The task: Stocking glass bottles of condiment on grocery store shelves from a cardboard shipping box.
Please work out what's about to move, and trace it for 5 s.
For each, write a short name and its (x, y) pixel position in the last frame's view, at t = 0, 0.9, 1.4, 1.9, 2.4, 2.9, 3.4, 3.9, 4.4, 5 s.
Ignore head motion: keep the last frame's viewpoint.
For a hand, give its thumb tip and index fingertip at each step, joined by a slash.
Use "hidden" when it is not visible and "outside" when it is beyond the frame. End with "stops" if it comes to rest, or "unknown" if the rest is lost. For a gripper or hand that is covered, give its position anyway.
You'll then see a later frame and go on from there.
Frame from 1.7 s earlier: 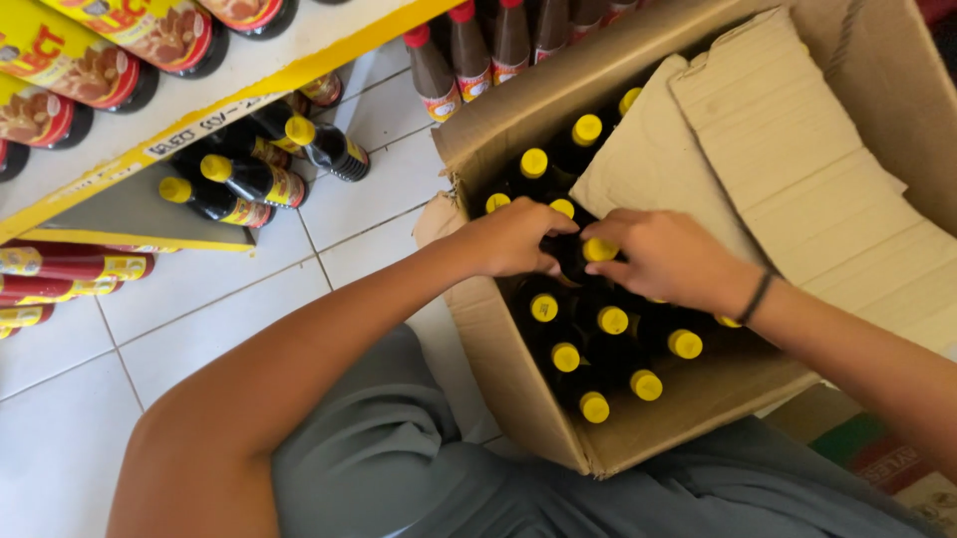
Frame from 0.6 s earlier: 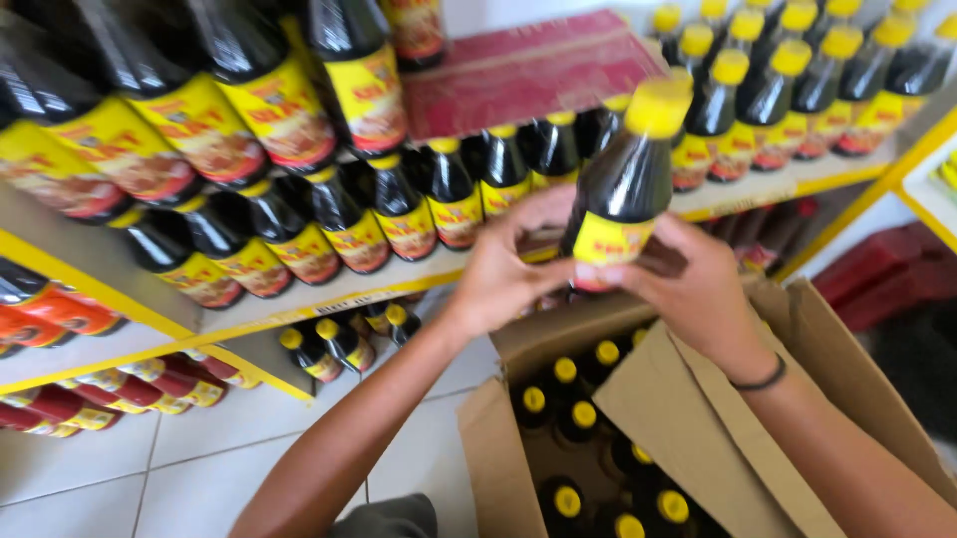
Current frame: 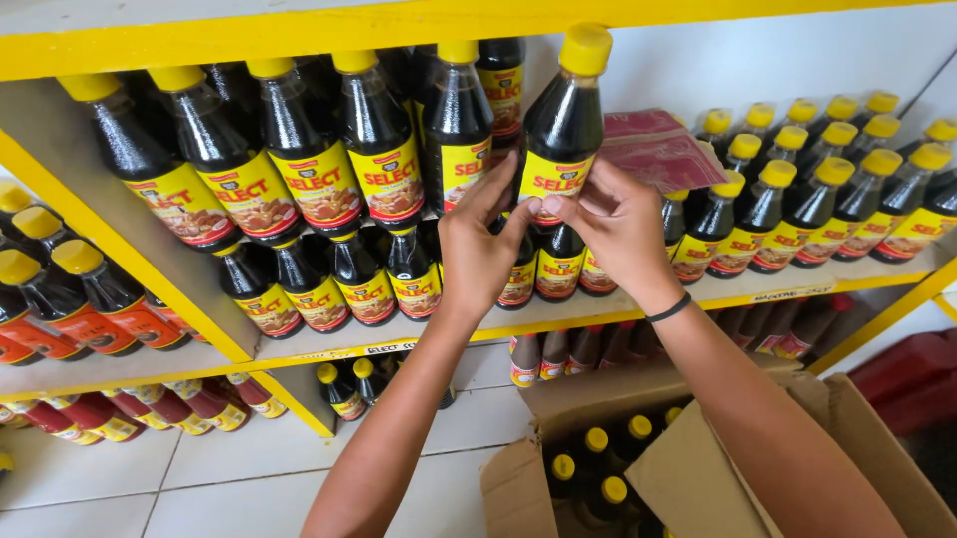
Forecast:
dark sauce bottle with yellow cap: (561, 134) (514, 105) (506, 98) stops
dark sauce bottle with yellow cap: outside outside outside outside outside outside outside outside (625, 534) (703, 440)
left hand: (534, 203)/(512, 151) (495, 204)/(494, 179) (496, 215)/(498, 186) (455, 220)/(470, 172) (458, 215)/(467, 175) (477, 212)/(491, 173) (689, 405)/(690, 384) outside outside/(623, 509) (682, 491)/(678, 415)
right hand: (552, 200)/(555, 161) (508, 161)/(510, 128) (497, 136)/(505, 111) (509, 138)/(512, 107) (516, 148)/(547, 98) (562, 159)/(596, 102) (696, 445)/(693, 426) outside outside/(641, 509) (698, 490)/(700, 439)

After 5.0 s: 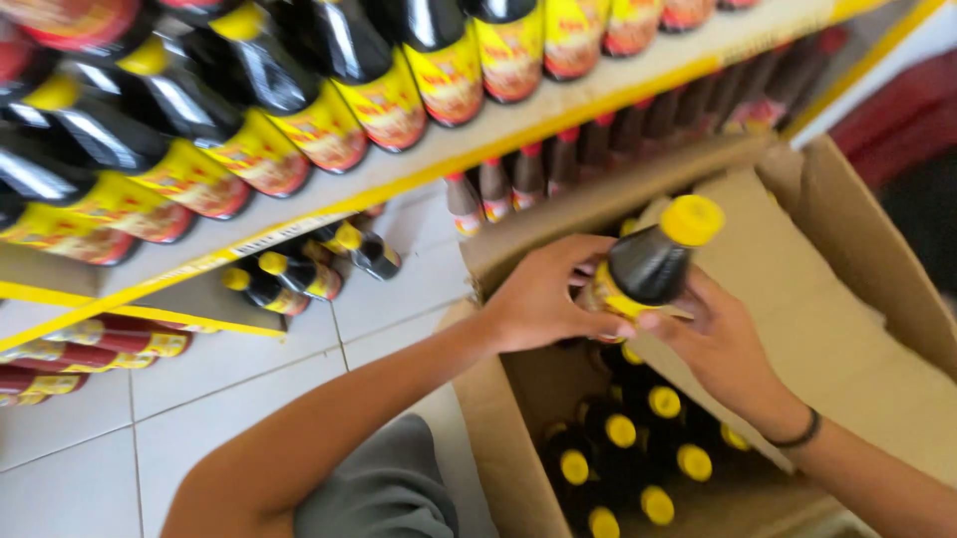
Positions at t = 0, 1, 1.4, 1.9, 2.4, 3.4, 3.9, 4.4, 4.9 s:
dark sauce bottle with yellow cap: (646, 269) outside outside outside outside hidden hidden hidden hidden
dark sauce bottle with yellow cap: (572, 336) (572, 336) (572, 336) (572, 336) (572, 336) (572, 336) (574, 343) (577, 350) (581, 358)
left hand: (623, 330)/(618, 247) (247, 12)/outside (243, 2)/outside outside (270, 9)/outside (626, 216)/(633, 168) (586, 356)/(585, 352) (549, 348)/(549, 347) (590, 359)/(604, 339)
right hand: (645, 321)/(647, 266) outside outside outside outside (644, 249)/(643, 195) (617, 389)/(604, 372) (606, 382)/(594, 357) (585, 393)/(591, 342)

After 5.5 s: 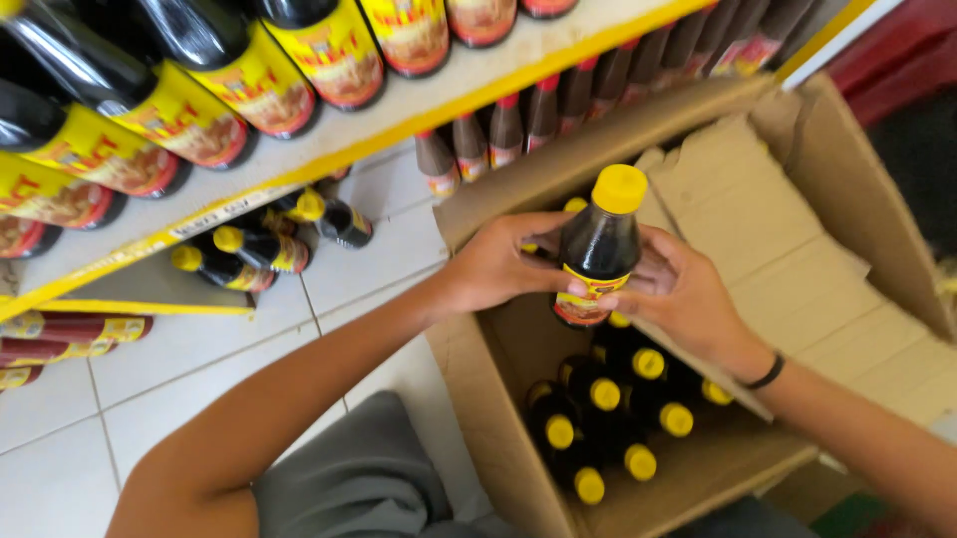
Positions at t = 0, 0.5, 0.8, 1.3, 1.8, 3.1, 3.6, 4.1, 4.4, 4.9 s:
dark sauce bottle with yellow cap: (598, 251) outside outside outside outside hidden hidden hidden hidden hidden
dark sauce bottle with yellow cap: (472, 321) (472, 321) (472, 321) (472, 321) (472, 321) (472, 321) (498, 311) (530, 300) (558, 276) (593, 227)
left hand: (575, 299)/(591, 228) (603, 139)/outside outside outside outside (496, 71)/outside (509, 314)/(510, 298) (536, 302)/(545, 273) (586, 239)/(581, 208) (549, 210)/(593, 211)
right hand: (606, 309)/(604, 244) (600, 137)/(633, 50) outside outside outside unknown

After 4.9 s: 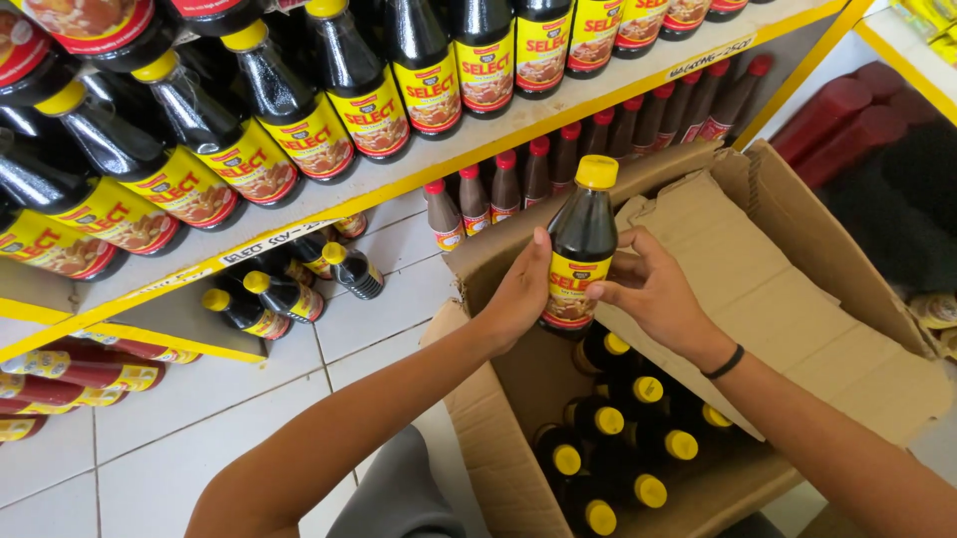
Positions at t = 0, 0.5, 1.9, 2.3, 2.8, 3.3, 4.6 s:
dark sauce bottle with yellow cap: (580, 247) (638, 100) outside outside outside hidden hidden
dark sauce bottle with yellow cap: (505, 299) (505, 299) (505, 299) (505, 299) (505, 299) (505, 299) (542, 311)
left hand: (540, 232)/(579, 237) (582, 108)/(606, 89) outside outside outside (484, 79)/(503, 33) (530, 259)/(543, 264)
right hand: (593, 288)/(601, 250) (654, 188)/(653, 143) outside outside outside (515, 24)/(511, 5) (580, 280)/(568, 249)

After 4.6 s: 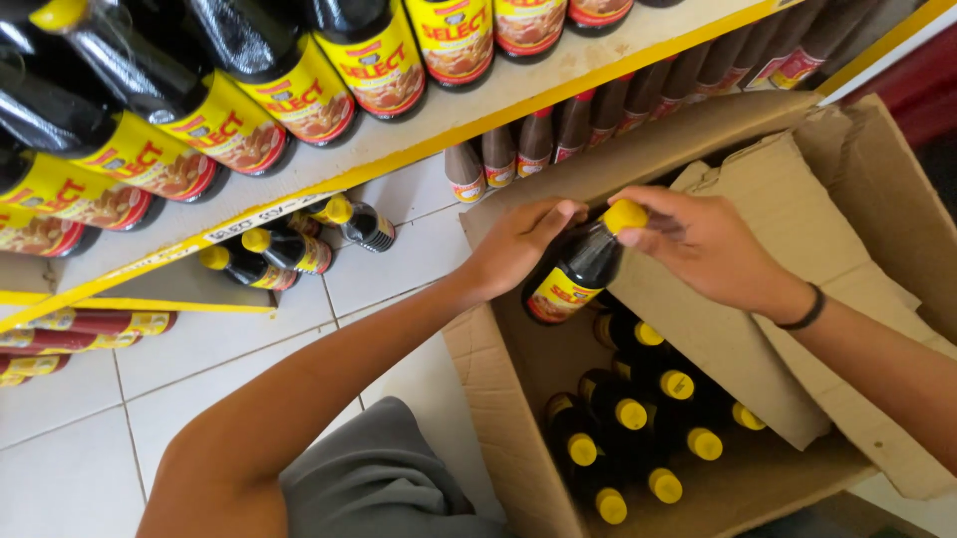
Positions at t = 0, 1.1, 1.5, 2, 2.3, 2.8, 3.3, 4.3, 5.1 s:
dark sauce bottle with yellow cap: (577, 269) outside outside outside outside hidden hidden hidden hidden
long creased cardboard sheet: (837, 284) (837, 284) (837, 284) (837, 284) (837, 284) (837, 284) (808, 307) (900, 334) (822, 247)
short cardboard sheet: (703, 329) (703, 329) (703, 329) (703, 329) (703, 329) (703, 329) (713, 323) (736, 293) (750, 283)
left hand: (568, 208)/(582, 214) outside outside outside outside outside (664, 275)/(654, 252) (640, 263)/(633, 215) (706, 326)/(712, 286)
right hand: (627, 238)/(615, 199) (627, 125)/(647, 34) outside outside outside (715, 24)/outside (834, 330)/(861, 294) outside/(942, 279) (883, 259)/(863, 236)

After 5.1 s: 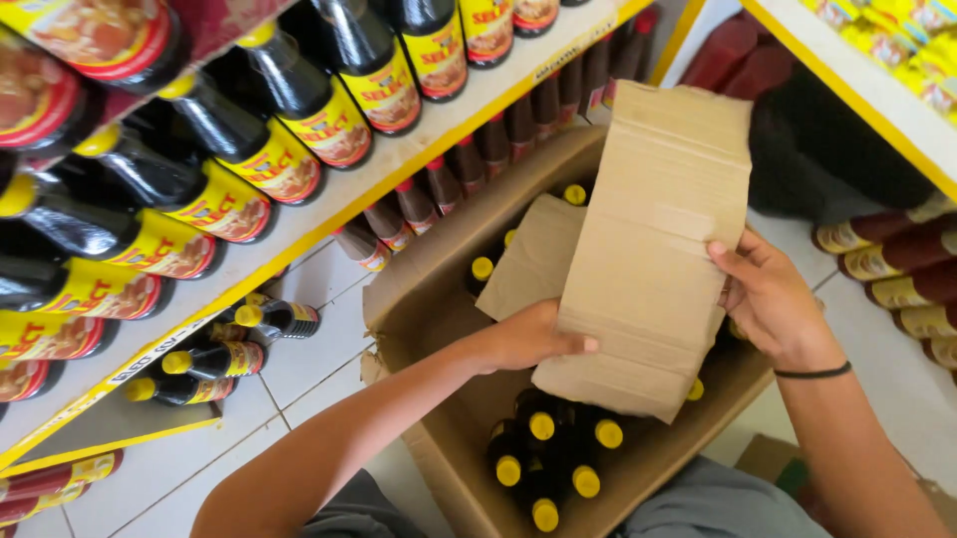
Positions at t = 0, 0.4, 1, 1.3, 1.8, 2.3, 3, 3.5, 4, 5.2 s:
long creased cardboard sheet: (650, 251) outside outside outside outside outside outside outside outside hidden
left hand: (593, 342)/(599, 302) (468, 120)/(446, 86) outside outside outside outside outside outside outside (492, 327)/(483, 309)
right hand: (718, 243)/(702, 227) (752, 6)/outside outside outside outside outside outside outside outside (528, 317)/(529, 302)

